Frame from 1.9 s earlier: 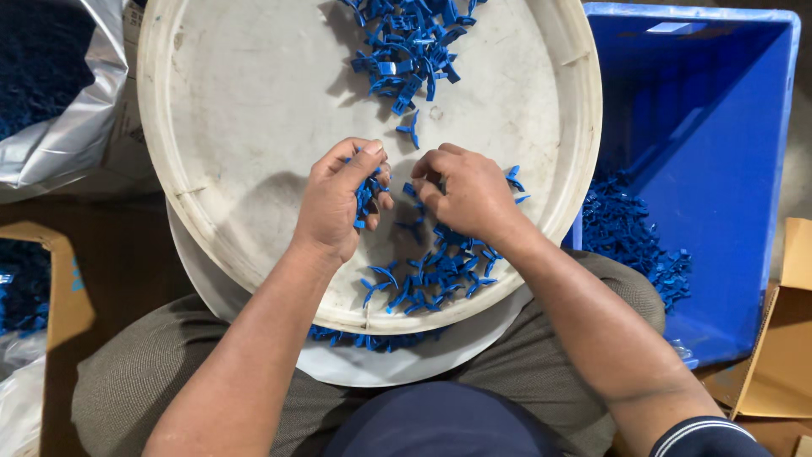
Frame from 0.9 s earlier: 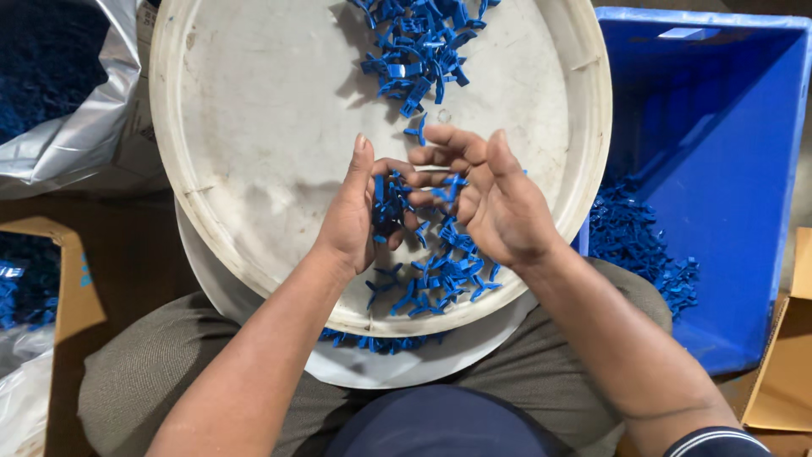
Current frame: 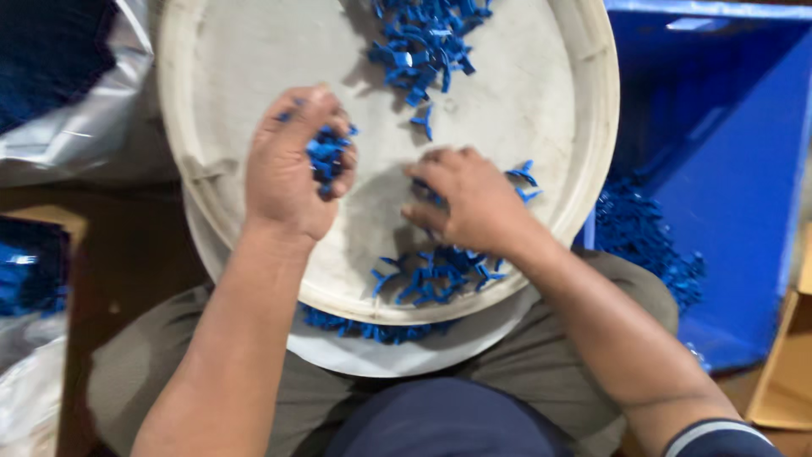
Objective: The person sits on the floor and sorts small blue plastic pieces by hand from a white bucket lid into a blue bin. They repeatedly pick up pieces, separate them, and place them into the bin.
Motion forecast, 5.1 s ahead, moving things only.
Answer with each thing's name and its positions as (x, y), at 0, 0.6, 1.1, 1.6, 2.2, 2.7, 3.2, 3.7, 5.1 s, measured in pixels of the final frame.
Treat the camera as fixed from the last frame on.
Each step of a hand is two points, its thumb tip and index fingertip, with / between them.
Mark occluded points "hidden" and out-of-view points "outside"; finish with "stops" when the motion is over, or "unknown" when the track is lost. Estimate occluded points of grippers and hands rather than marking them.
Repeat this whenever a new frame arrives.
handful of blue plastic pieces: hidden hidden (385, 146) (374, 158) (399, 158) (410, 178) (412, 184) (437, 175) (381, 185)
left hand: (317, 98)/(319, 109) (34, 108)/outside (345, 173)/(331, 118) (397, 177)/(365, 134) (389, 155)/(395, 139) (387, 150)/(396, 153) (410, 164)/(414, 179) (443, 214)/(441, 224) (389, 148)/(403, 177)
right hand: (410, 214)/(413, 178) (445, 144)/(462, 68) (427, 173)/(415, 144) (407, 192)/(407, 164) (407, 193)/(412, 178) (455, 161)/(433, 144) (445, 208)/(442, 204) (460, 183)/(444, 156) (469, 157)/(464, 161)

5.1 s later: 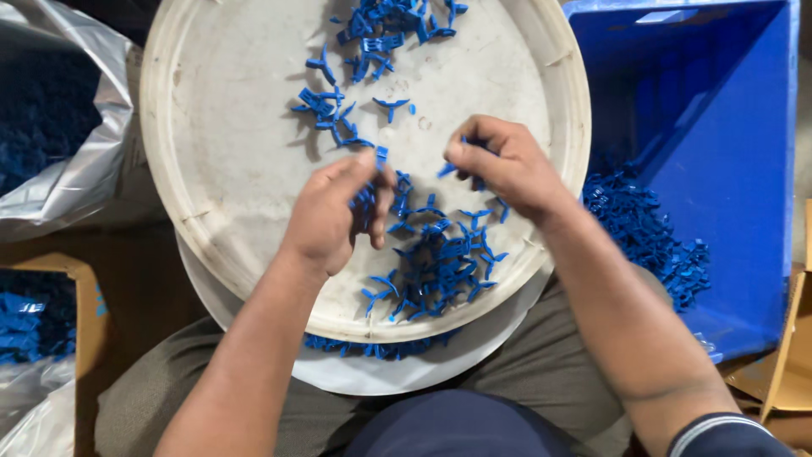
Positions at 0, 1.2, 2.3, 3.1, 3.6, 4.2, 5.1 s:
handful of blue plastic pieces: (367, 197) (378, 187) (405, 213) (362, 198) (377, 192) (278, 164) hidden
left hand: (370, 162)/(387, 188) (395, 184)/(394, 186) (441, 223)/(405, 178) (321, 141)/(371, 151) (382, 174)/(391, 171) (268, 120)/(269, 127) (351, 127)/(344, 155)
right hand: (449, 163)/(447, 167) (425, 188)/(425, 179) (452, 160)/(456, 152) (425, 201)/(420, 180) (409, 207)/(402, 189) (422, 184)/(424, 151) (412, 206)/(418, 202)

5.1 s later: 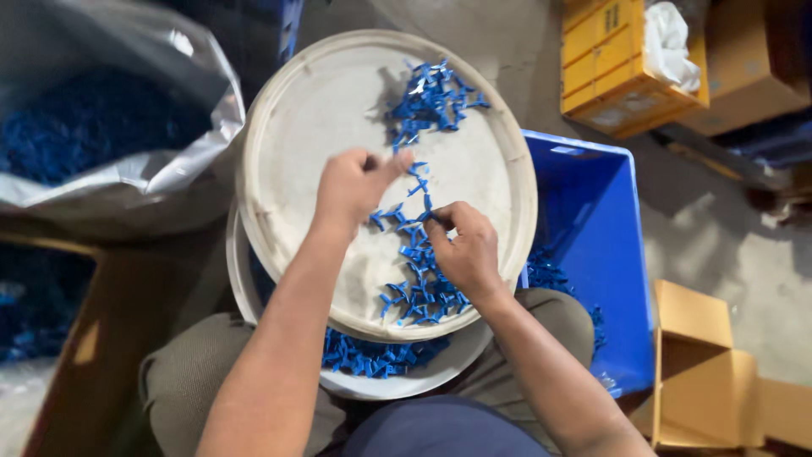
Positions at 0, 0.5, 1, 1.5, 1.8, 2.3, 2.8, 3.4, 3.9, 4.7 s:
small bunch of blue plastic pieces: hidden hidden (334, 282) (343, 230) (348, 222) (342, 213) (323, 213) (393, 221) (377, 217) (349, 210)
left hand: (409, 158)/(390, 179) (270, 337)/(270, 328) (334, 252)/(337, 269) (347, 196)/(346, 199) (353, 196)/(351, 198) (365, 200)/(362, 200) (347, 197)/(340, 196) (407, 212)/(401, 223) (411, 256)/(408, 259) (366, 197)/(365, 200)
right hand: (431, 224)/(436, 222) (251, 432)/(242, 420) (432, 270)/(434, 256) (378, 216)/(384, 178) (385, 213)/(385, 199) (420, 142)/(428, 112) (424, 207)/(416, 196) (417, 254)/(406, 243) (407, 241)/(415, 232) (453, 207)/(452, 197)

